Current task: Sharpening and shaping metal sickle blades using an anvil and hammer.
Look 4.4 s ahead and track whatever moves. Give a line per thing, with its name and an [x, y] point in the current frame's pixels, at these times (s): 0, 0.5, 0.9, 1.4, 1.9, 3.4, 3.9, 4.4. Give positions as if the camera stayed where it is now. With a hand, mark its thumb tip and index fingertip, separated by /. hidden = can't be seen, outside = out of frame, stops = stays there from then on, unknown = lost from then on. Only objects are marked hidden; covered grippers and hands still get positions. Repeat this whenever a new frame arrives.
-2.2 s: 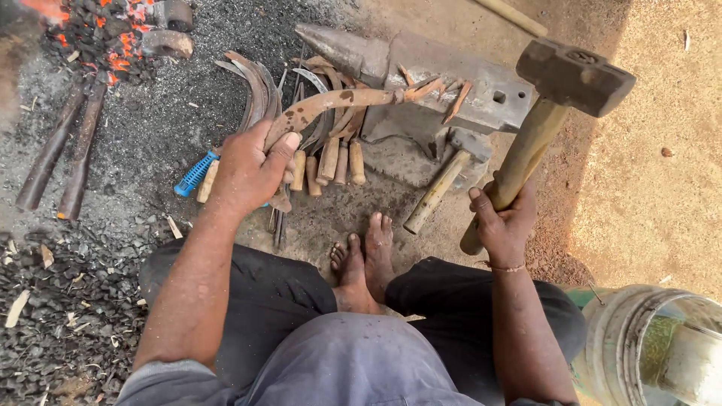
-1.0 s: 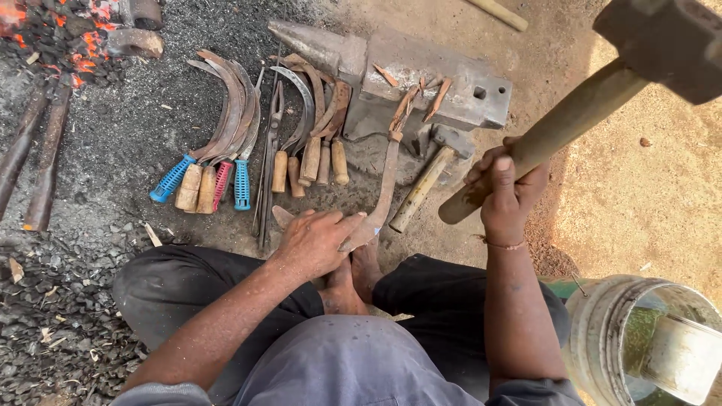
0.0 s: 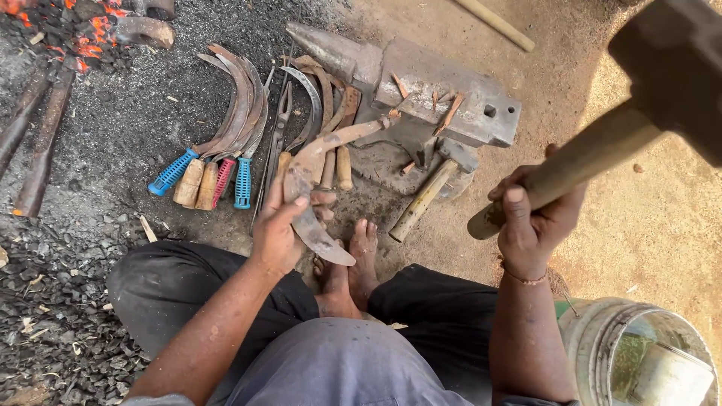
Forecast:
rusty curved sickle blade: [309, 158] [260, 74] [169, 91] [171, 103] [282, 57] hidden hidden outside
large hand hammer with thick wooden handle: [609, 141] [523, 130] [488, 169] [357, 135] [518, 100] [489, 119] [464, 133] [472, 152]
left hand: [302, 199]/[296, 161] [240, 87]/[235, 61] [129, 154]/[127, 111] [153, 182]/[120, 119] [234, 7]/[263, 20] unknown
right hand: [516, 189]/[553, 161] [477, 187]/[492, 175] [456, 184]/[465, 178] [336, 178]/[345, 163] [468, 153]/[507, 125] [468, 176]/[512, 119] [470, 179]/[496, 121] [459, 163]/[488, 129]

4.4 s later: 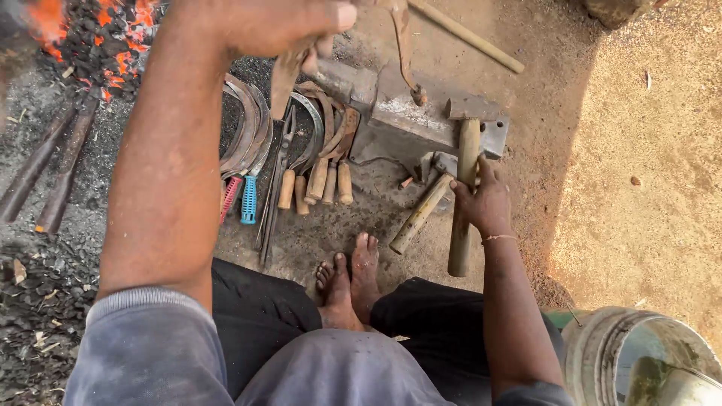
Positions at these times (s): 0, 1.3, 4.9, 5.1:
rusty curved sickle blade: [398, 16] [115, 160] [117, 154] [119, 160]
large hand hammer with thick wooden handle: [467, 171] [520, 162] stops
left hand: [341, 25]/[329, 34] [133, 204]/[140, 193] [167, 168]/[143, 172] [247, 145]/[232, 142]
right hand: [455, 182]/[480, 149] [380, 259]/[383, 249] unknown

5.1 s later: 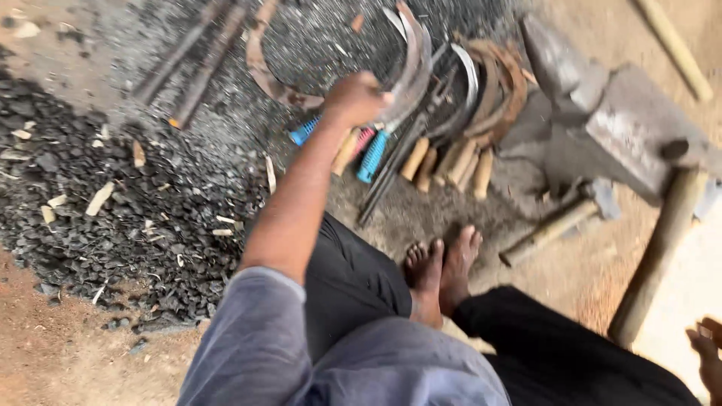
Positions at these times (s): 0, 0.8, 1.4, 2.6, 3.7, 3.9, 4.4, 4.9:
thin metal poker rod: hidden hidden hidden hidden outside outside [455, 57] [446, 116]
left hand: [393, 99]/[376, 90] [376, 171]/[375, 165] [401, 166]/[390, 164] outside [490, 47]/[477, 43] [495, 45]/[494, 56] [471, 133]/[455, 118] [467, 160]/[458, 149]
right hand: [689, 328]/[703, 324] [665, 335]/[676, 331] [688, 328]/[709, 308] [606, 187]/[629, 161] [611, 175]/[636, 143] [610, 175]/[635, 144] [610, 186]/[644, 144] [601, 182]/[625, 153]

